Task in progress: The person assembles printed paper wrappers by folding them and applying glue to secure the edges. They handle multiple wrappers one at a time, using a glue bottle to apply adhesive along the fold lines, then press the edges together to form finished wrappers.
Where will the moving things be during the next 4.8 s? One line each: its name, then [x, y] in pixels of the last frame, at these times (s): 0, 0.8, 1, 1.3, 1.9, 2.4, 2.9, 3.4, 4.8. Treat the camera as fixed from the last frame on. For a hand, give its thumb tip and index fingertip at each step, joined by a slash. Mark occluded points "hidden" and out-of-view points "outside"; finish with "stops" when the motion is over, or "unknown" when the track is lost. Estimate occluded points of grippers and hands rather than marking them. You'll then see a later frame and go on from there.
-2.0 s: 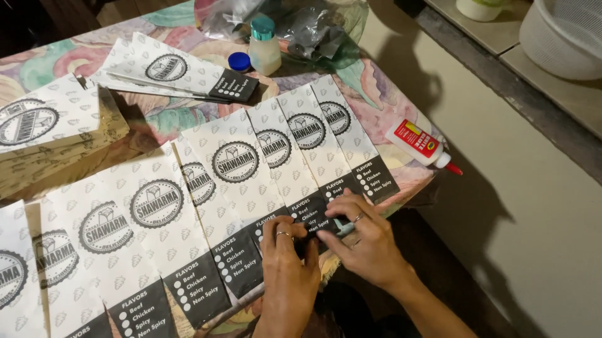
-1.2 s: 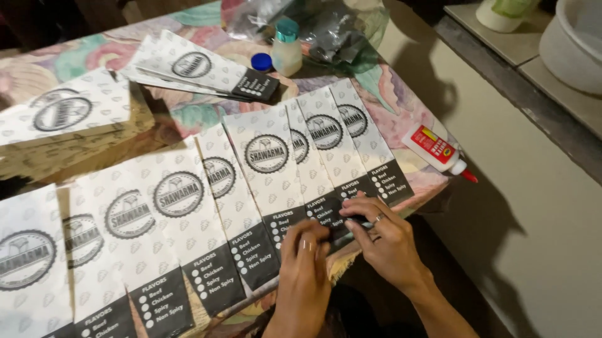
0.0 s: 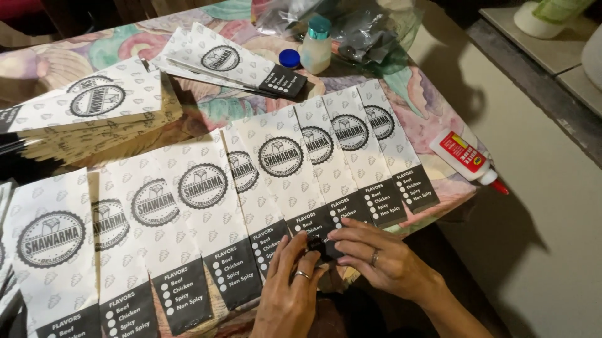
left hand: [325, 267]/[315, 253] [315, 256]/[307, 257] [309, 260]/[306, 253] [314, 254]/[308, 246] [292, 286]/[286, 271] [279, 292]/[272, 282] [275, 282]/[268, 286] [262, 282]/[259, 283] [229, 316]/[223, 305]
right hand: [339, 261]/[336, 246] [331, 251]/[337, 254] [321, 252]/[327, 241] [329, 245]/[326, 238] [320, 261]/[313, 245] [308, 285]/[295, 274] [293, 275]/[295, 271] [287, 267]/[284, 258] [257, 309]/[247, 291]

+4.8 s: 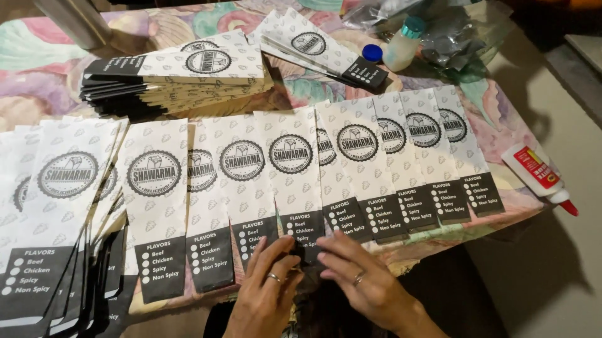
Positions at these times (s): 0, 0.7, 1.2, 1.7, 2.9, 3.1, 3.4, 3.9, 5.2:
printed shawarma paper wrapper: [248, 192] [248, 192] [248, 192] [248, 192] [251, 197] [251, 198] [252, 197] [252, 197] [263, 192]
left hand: [301, 273]/[298, 262] [303, 259]/[298, 262] [291, 257]/[291, 249] [298, 254]/[296, 247] [251, 288]/[247, 277] [249, 284]/[246, 281] [251, 271]/[246, 274] [238, 274]/[243, 258] [254, 287]/[234, 262]
right hand: [326, 272]/[323, 253] [325, 256]/[326, 256] [322, 255]/[321, 244] [322, 250]/[319, 244] [275, 281]/[271, 269] [277, 276]/[272, 264] [271, 265]/[276, 267] [274, 263]/[267, 250] [277, 267]/[269, 248]

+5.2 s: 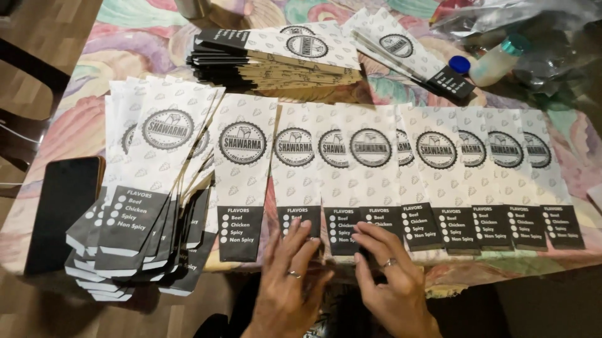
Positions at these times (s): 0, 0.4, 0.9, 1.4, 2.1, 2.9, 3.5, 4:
printed shawarma paper wrapper: [241, 176] [241, 176] [241, 176] [241, 176] [241, 176] [266, 176] [260, 179] [260, 178]
left hand: [330, 268]/[316, 240] [294, 267]/[292, 248] [291, 260]/[290, 260] [289, 253]/[288, 245] [284, 251]/[288, 241] [296, 265]/[273, 239] [245, 267]/[243, 253] [243, 261]/[243, 256]
right hand: [354, 253]/[352, 234] [315, 267]/[314, 251] [316, 259]/[317, 250] [306, 250]/[315, 242] [314, 249]/[314, 244] [320, 254]/[317, 239] [272, 271]/[269, 253] [273, 261]/[273, 253]

